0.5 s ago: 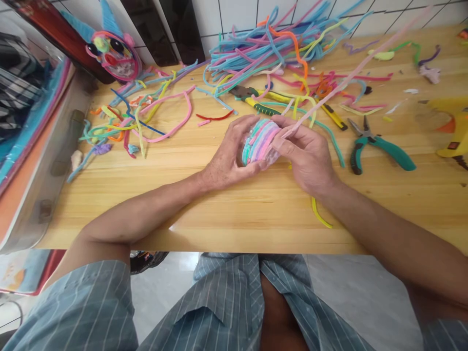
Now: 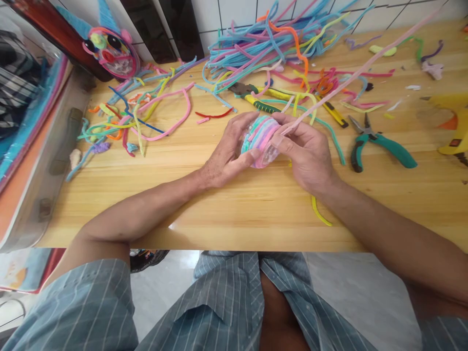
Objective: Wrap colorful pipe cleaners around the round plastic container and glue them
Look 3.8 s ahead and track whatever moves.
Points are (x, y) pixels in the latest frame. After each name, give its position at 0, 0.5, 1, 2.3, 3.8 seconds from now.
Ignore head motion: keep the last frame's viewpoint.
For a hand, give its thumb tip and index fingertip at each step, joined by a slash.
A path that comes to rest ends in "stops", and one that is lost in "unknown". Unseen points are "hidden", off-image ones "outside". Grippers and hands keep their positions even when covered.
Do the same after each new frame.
long pale pink pipe cleaner: (340, 88) (328, 82) (337, 82) (347, 71) (297, 67)
yellow hot glue gun: (457, 119) (457, 119) (457, 119) (457, 119) outside
left hand: (257, 161)/(261, 115) (261, 167)/(261, 115) (260, 165)/(261, 116) (265, 161)/(258, 122) (257, 146)/(251, 120)
right hand: (270, 137)/(273, 136) (274, 132)/(277, 134) (273, 134)/(277, 135) (269, 138)/(275, 136) (438, 112)/(445, 124)

